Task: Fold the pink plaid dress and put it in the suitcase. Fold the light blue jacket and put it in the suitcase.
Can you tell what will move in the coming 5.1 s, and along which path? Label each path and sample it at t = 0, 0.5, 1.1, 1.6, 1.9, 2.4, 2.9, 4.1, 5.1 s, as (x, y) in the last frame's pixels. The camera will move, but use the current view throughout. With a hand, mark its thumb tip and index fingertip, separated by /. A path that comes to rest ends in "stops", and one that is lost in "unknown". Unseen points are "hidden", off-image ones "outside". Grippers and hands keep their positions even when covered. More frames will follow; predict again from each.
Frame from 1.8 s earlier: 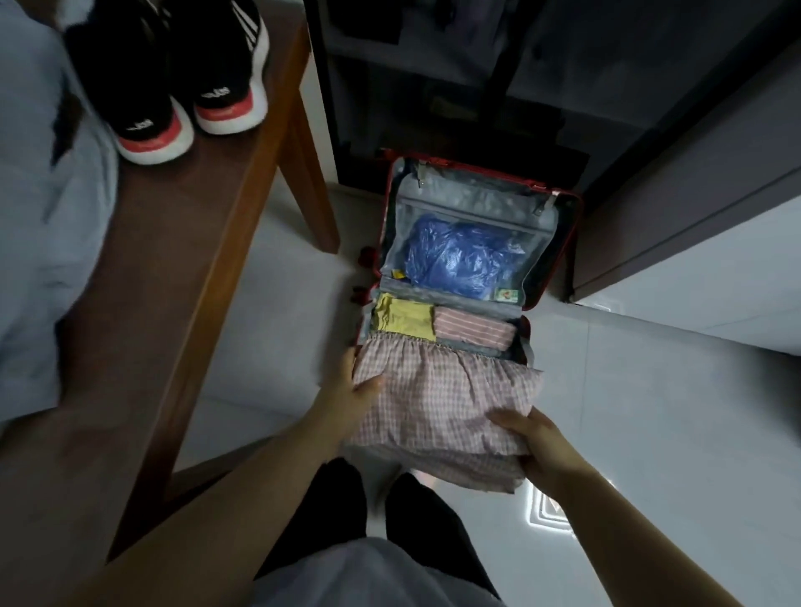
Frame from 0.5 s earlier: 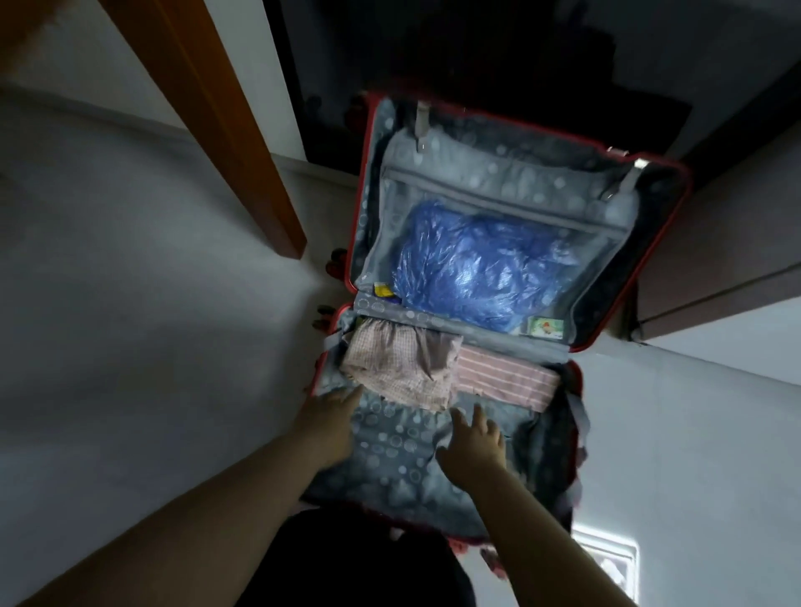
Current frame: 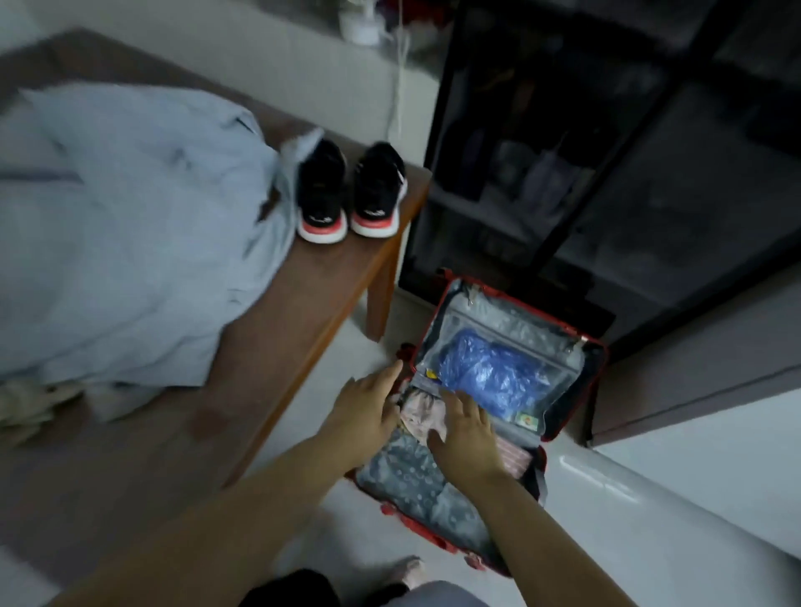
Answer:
light blue jacket: (131, 232) (131, 232) (131, 232) (131, 232) (157, 252) (168, 259) (149, 254) (131, 241) (90, 272)
left hand: (400, 397)/(399, 351) (66, 422)/(87, 362) outside (7, 153)/(9, 105) (29, 139)/(42, 94) (74, 130)/(82, 117) outside outside outside
right hand: (428, 425)/(442, 380) (123, 438)/(200, 389) (118, 343)/(152, 301) (156, 240)/(178, 224) (42, 242)/(39, 242) outside (57, 180)/(110, 171) (56, 258)/(100, 227) (24, 210)/(39, 220)

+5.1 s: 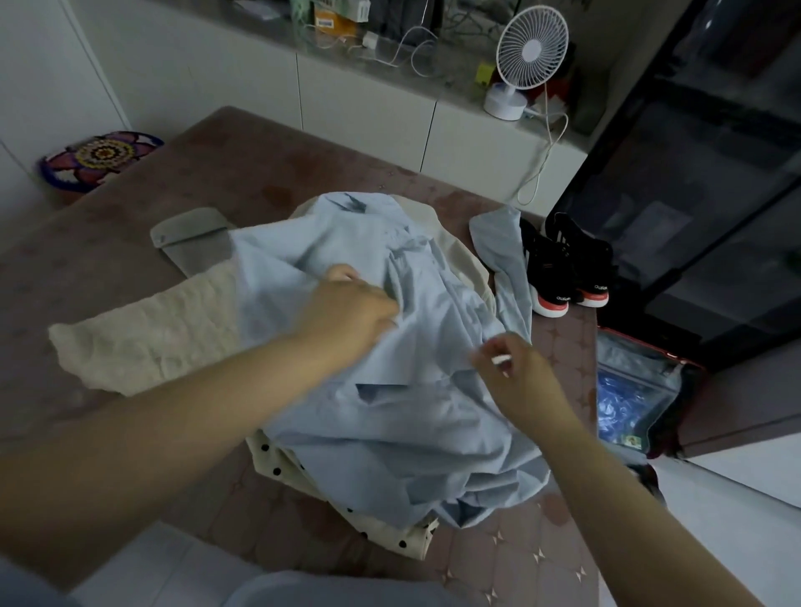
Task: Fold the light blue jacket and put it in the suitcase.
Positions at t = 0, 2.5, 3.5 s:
light blue jacket: (388, 369) (425, 356) (427, 406)
left hand: (390, 329)/(390, 336) (313, 255)/(305, 261) (478, 408)/(464, 414)
right hand: (466, 344)/(474, 351) (584, 444)/(606, 453) (508, 327)/(535, 315)

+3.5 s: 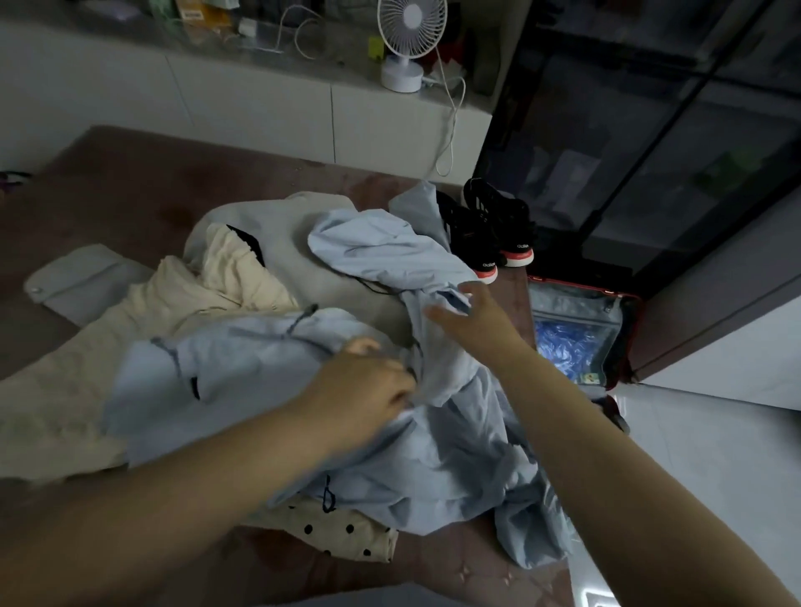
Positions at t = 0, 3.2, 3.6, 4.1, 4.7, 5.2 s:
light blue jacket: (363, 407) (314, 330) (324, 343) (354, 350) (364, 377) (381, 368)
left hand: (406, 400)/(394, 410) (221, 283)/(194, 293) (252, 369)/(223, 388) (253, 322)/(241, 321) (275, 442)/(269, 414) (222, 385)/(236, 394)
right hand: (429, 309)/(456, 289) (432, 385)/(435, 387) (421, 409)/(422, 422) unknown

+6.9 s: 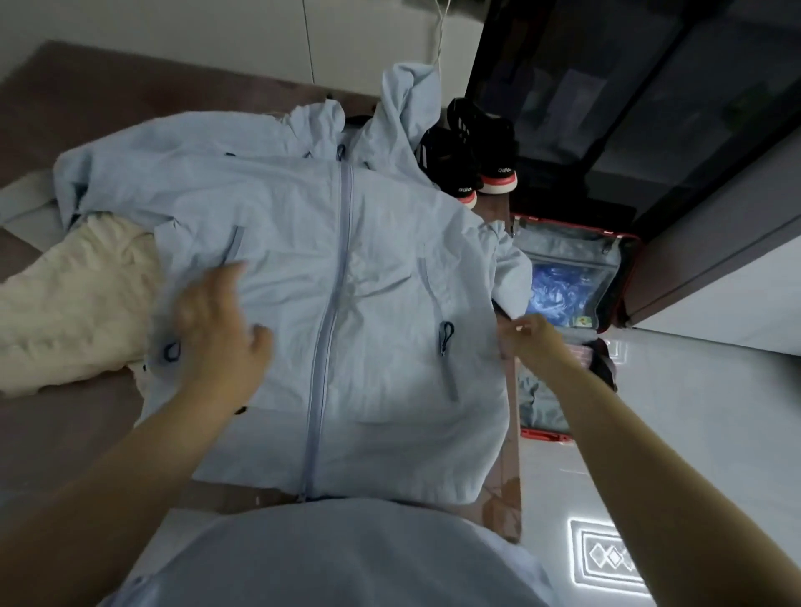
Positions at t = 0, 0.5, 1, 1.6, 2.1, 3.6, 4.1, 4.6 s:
light blue jacket: (338, 300) (330, 306) (345, 317) (324, 312) (328, 318) (322, 319) (325, 303) (339, 283)
left hand: (271, 329)/(264, 277) (346, 392)/(359, 345) (485, 166)/(434, 62) (425, 344)/(436, 316) (364, 264)/(377, 248) (176, 196)/(144, 198) (171, 190)/(156, 191) (164, 130)/(148, 115)
right hand: (498, 326)/(512, 325) (555, 279)/(550, 289) (424, 295)/(401, 281) (470, 295)/(475, 310) (461, 254)/(475, 273) (469, 276)/(458, 248) (501, 197)/(510, 202) (457, 249)/(474, 203)

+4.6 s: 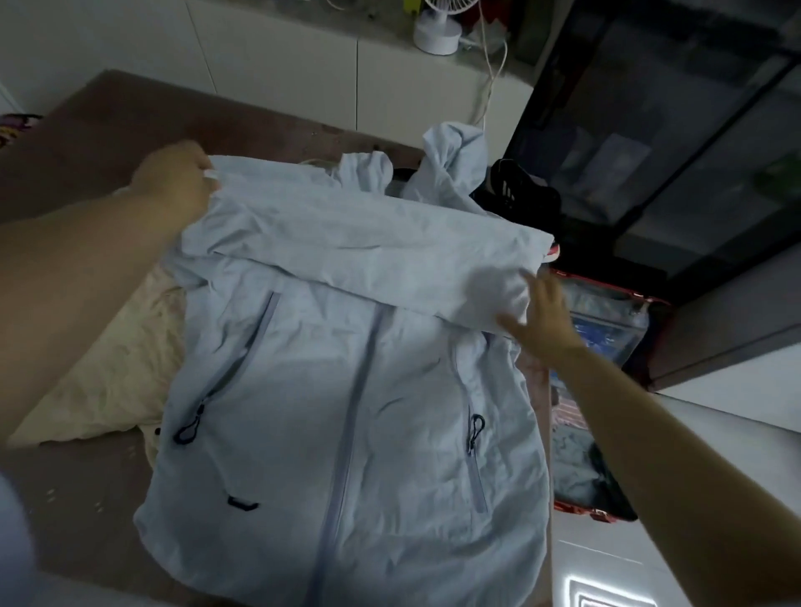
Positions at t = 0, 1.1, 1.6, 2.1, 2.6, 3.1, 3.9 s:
light blue jacket: (369, 350) (318, 377) (285, 334) (285, 334) (285, 334) (292, 330) (206, 323)
left hand: (211, 183)/(197, 165) (92, 254)/(58, 212) (76, 280)/(60, 222) (21, 253)/(42, 243) (84, 256)/(85, 217) (111, 237)/(101, 233) (31, 77)/(53, 76)
right hand: (496, 324)/(518, 277) (181, 284)/(185, 220) (200, 290)/(198, 249) (202, 290)/(200, 251) (188, 293)/(194, 251) (178, 288)/(193, 244) (78, 224)/(126, 155)

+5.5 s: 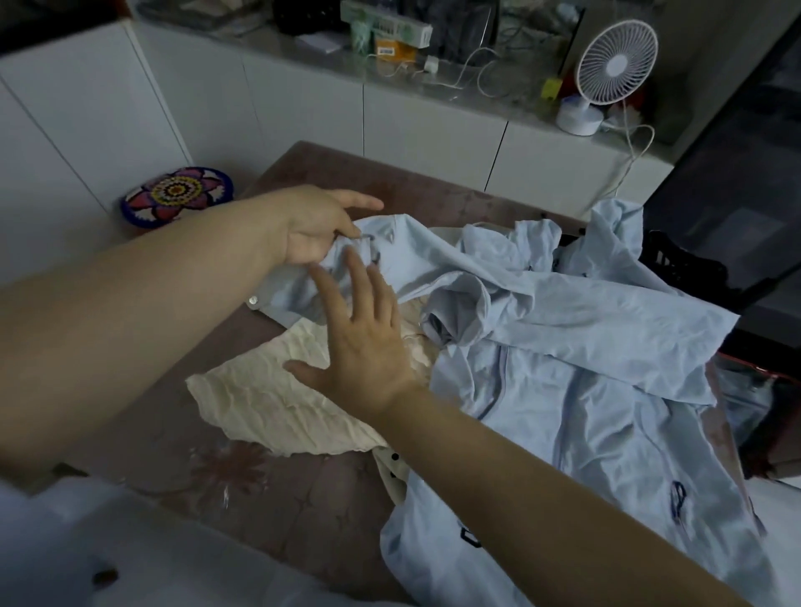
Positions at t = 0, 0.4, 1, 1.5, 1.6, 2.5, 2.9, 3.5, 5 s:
light blue jacket: (551, 382) (563, 392) (589, 413) (586, 410) (585, 396) (594, 406) (557, 392) (548, 392) (584, 452)
right hand: (286, 363)/(316, 267) (411, 297)/(425, 242) outside outside outside (672, 300)/(689, 272) (597, 233)/(626, 222) (661, 366)/(647, 375) (691, 450)/(671, 408)

